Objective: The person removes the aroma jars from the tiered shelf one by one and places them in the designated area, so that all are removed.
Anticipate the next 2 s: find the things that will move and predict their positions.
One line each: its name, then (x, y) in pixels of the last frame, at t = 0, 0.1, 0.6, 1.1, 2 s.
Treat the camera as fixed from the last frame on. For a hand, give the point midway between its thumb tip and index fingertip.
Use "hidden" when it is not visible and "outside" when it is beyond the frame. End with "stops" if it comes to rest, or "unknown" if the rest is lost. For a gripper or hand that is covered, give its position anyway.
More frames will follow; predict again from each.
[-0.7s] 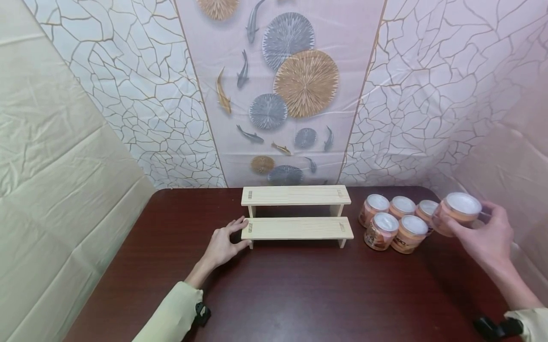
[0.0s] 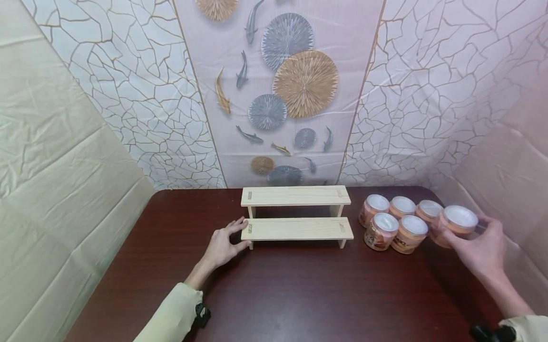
orange aroma jar with white lid: (454, 226) (455, 228) (449, 234) (443, 237) (439, 239)
right hand: (463, 220) (463, 223) (458, 231) (451, 232) (448, 233)

